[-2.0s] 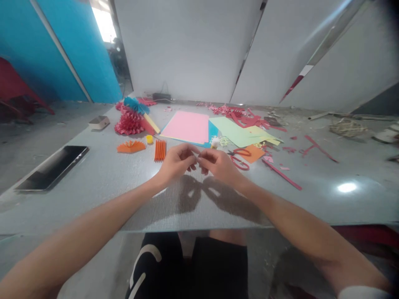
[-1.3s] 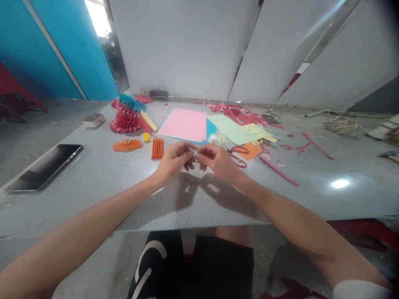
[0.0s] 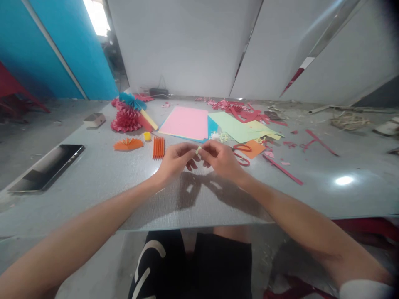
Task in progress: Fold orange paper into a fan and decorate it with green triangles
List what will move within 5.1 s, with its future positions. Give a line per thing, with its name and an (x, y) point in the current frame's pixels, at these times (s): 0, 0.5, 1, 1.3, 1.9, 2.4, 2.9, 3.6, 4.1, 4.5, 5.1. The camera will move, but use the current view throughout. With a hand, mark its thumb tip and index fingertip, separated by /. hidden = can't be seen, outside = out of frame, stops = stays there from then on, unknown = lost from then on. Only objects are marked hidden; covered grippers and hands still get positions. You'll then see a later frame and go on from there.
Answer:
yellow glue stick: (214, 137) (214, 137) (214, 137) (214, 137) (214, 137) (214, 137) (214, 137) (214, 137) (216, 137) (219, 141) (203, 147)
right hand: (197, 150)/(201, 154) (197, 148)/(203, 154) (197, 154)/(201, 156) (199, 151)/(202, 152) (195, 154)/(199, 154) (195, 158)/(197, 157) (194, 154)/(197, 156) (200, 151)/(201, 155) (216, 142)/(216, 144) (225, 147)/(222, 139) (202, 153)/(205, 147)

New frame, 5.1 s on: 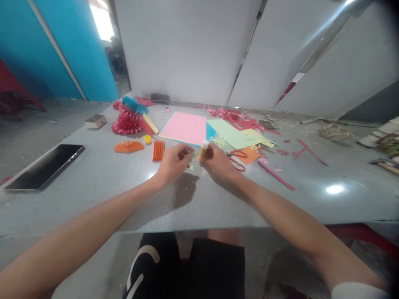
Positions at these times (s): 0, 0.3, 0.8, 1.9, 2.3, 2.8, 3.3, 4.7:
red-handled scissors: (234, 158) (234, 158) (237, 160) (234, 140) hidden hidden hidden (214, 158)
left hand: (190, 157)/(194, 153) (191, 156)/(193, 153) (191, 156)/(193, 153) (191, 156)/(191, 152) (190, 154)/(191, 150) (199, 161)/(197, 155) (191, 154)/(193, 150) (195, 153)/(194, 143)
right hand: (201, 158)/(204, 152) (214, 155)/(210, 145) (234, 157)/(227, 150) (226, 139)/(231, 136) (208, 151)/(213, 142) (198, 160)/(206, 149) (198, 157)/(205, 152) (195, 162)/(199, 160)

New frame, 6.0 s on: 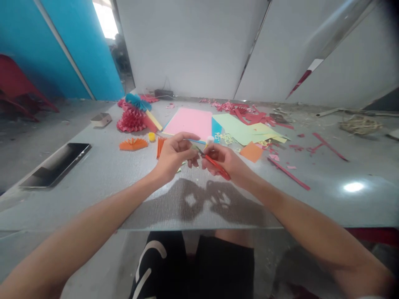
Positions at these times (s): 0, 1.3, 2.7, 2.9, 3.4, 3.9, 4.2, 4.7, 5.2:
left hand: (199, 154)/(199, 140) (200, 149)/(199, 141) (202, 154)/(204, 145) (200, 155)/(203, 145) (203, 149)/(198, 155) (200, 151)/(195, 158) stops

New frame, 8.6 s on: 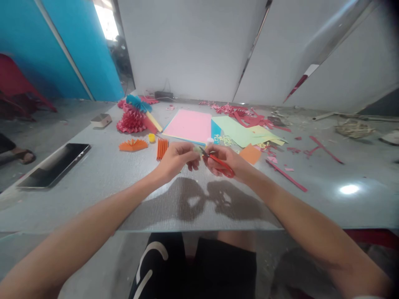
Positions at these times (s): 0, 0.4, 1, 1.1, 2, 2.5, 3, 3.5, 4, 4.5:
left hand: (201, 156)/(197, 162) (200, 147)/(197, 155) (200, 154)/(197, 162) (201, 152)/(197, 162) (201, 154)/(198, 164) (201, 155)/(199, 164) (200, 152)/(198, 160) stops

